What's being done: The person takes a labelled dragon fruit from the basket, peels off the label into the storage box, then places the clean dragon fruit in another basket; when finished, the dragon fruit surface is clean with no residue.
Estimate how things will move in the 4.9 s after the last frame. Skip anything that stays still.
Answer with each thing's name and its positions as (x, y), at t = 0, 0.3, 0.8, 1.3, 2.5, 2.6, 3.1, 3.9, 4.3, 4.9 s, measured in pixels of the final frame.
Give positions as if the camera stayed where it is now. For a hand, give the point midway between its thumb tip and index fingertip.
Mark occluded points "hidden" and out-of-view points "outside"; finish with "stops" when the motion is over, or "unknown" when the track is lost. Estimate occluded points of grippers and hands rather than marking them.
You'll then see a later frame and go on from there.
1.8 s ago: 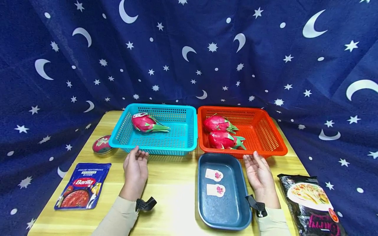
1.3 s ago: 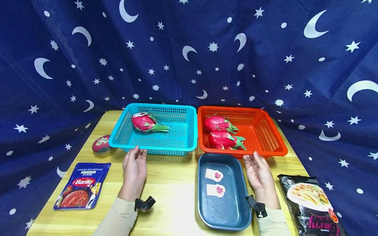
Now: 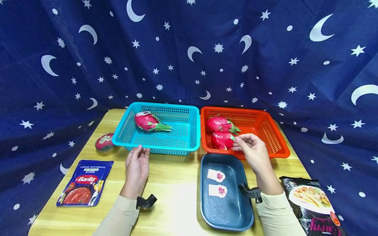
pink dragon fruit: (148, 122) (148, 122) (148, 122) (147, 122) (145, 123) (145, 124) (153, 123) (152, 130) (158, 159) (161, 177)
white fruit label with pink picture: (143, 113) (143, 113) (143, 113) (143, 113) (141, 115) (141, 116) (148, 116) (147, 121) (153, 151) (154, 172)
right hand: (242, 139) (199, 125) (162, 117) (160, 122) (153, 124) (153, 123) (160, 120) (167, 127) (177, 155) (176, 174)

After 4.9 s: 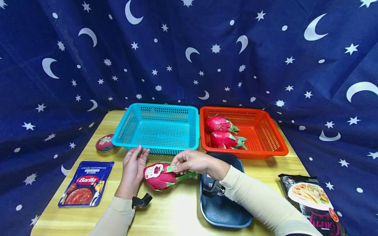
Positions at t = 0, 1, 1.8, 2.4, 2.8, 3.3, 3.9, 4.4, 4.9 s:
white fruit label with pink picture: (154, 171) (158, 172) (159, 171) (159, 171) (159, 171) (159, 172) (160, 172) (159, 173) (203, 171)
left hand: (141, 147) (142, 148) (142, 148) (142, 148) (147, 148) (157, 153) (166, 175) stops
right hand: (176, 172) (180, 174) (180, 173) (180, 172) (181, 172) (181, 173) (181, 172) (168, 172) (212, 172)

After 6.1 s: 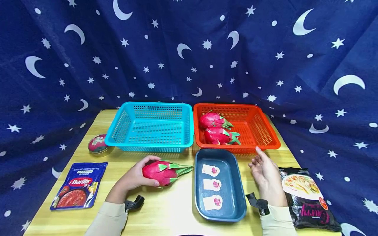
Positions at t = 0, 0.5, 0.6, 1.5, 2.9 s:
pink dragon fruit: (160, 174) (159, 182) (156, 185) (240, 117) (249, 133)
left hand: (163, 173) (161, 182) (159, 184) (245, 118) (256, 137)

